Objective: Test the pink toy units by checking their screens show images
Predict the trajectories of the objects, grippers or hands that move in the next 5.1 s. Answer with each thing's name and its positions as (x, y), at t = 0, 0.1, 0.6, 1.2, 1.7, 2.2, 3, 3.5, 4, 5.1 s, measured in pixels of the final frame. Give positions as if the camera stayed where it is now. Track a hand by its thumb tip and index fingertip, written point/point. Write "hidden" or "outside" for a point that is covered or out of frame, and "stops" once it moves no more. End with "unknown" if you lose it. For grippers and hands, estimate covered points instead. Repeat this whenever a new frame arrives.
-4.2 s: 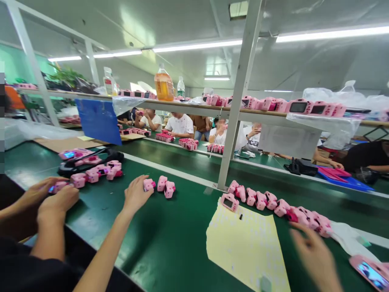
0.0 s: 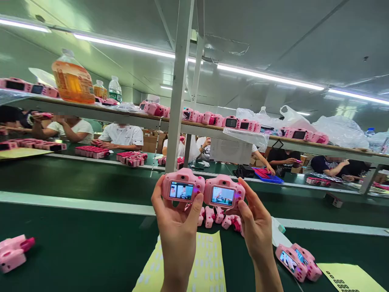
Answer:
pink toy camera: (224, 193) (224, 194) (224, 193) (224, 194) (215, 193) (211, 194) stops
left hand: (199, 188)/(166, 174) (198, 189)/(165, 175) (198, 193)/(165, 175) (199, 191)/(165, 176) (199, 190)/(170, 180) (191, 190)/(175, 182) stops
right hand: (237, 197)/(237, 180) (237, 198)/(238, 180) (238, 199)/(236, 181) (239, 198)/(237, 181) (227, 191)/(222, 183) (219, 192)/(217, 186) stops

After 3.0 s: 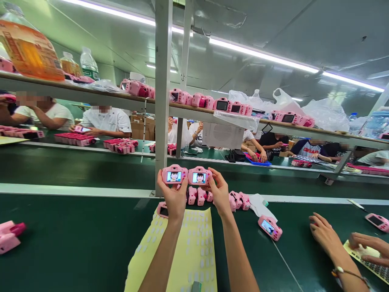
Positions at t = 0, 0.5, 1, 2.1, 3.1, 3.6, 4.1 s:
pink toy camera: (174, 175) (174, 174) (174, 174) (173, 175) (155, 267) (148, 276) (149, 283)
pink toy camera: (200, 177) (199, 177) (199, 176) (199, 176) (183, 230) outside outside
left hand: (181, 174)/(165, 166) (181, 173)/(163, 165) (181, 173)/(162, 165) (182, 174)/(163, 165) (167, 268)/(156, 247) outside/(137, 266) outside
right hand: (208, 173)/(206, 169) (208, 174)/(206, 169) (209, 174)/(206, 169) (209, 174)/(207, 169) (198, 239)/(199, 215) outside outside

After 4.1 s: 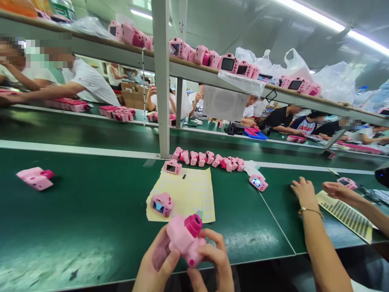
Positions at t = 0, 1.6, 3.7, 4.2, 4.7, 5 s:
pink toy camera: (186, 238) (192, 271) (192, 275) (189, 270) (190, 267) (191, 266)
left hand: (180, 243)/(180, 225) (164, 265)/(172, 250) unknown
right hand: (194, 267)/(196, 250) (209, 289)/(216, 262) (215, 258)/(204, 243) (204, 257)/(194, 249) (205, 261)/(197, 251) (204, 251)/(199, 258)

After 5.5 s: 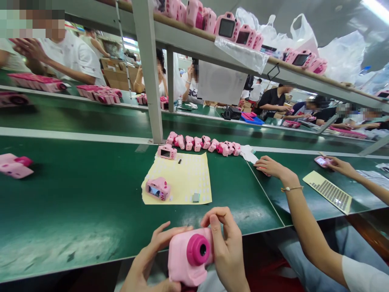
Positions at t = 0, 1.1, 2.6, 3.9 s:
pink toy camera: (190, 255) (187, 245) (188, 242) (186, 239)
left hand: (176, 285)/(179, 235) (184, 269)/(177, 229) (185, 262)/(177, 226) unknown
right hand: (213, 215)/(205, 225) (201, 244)/(193, 228) (202, 233)/(192, 223) (200, 233)/(198, 208)

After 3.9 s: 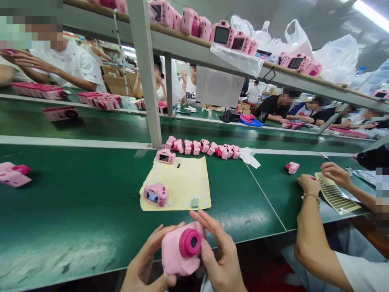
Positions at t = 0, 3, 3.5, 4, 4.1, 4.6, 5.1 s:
pink toy camera: (183, 247) (192, 238) (209, 247) (208, 234) (210, 227) (214, 218) (238, 188)
right hand: (198, 241)/(196, 215) (208, 239)/(204, 215) (218, 243)/(219, 218) (214, 251)/(224, 212) (217, 241)/(222, 206) (222, 205)/(217, 214) (244, 186)/(242, 191)

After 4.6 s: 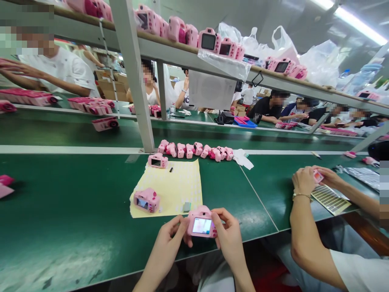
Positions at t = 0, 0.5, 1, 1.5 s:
pink toy camera: (146, 200) (143, 202) (149, 204) (162, 217)
pink toy camera: (202, 223) (231, 191) (241, 182) (241, 182)
left hand: (193, 214)/(190, 237) (159, 212)/(154, 204) (157, 208)/(147, 190) (167, 230)/(149, 201)
right hand: (211, 209)/(207, 218) (237, 188)/(235, 194) (223, 196)/(227, 190) (177, 223)/(173, 211)

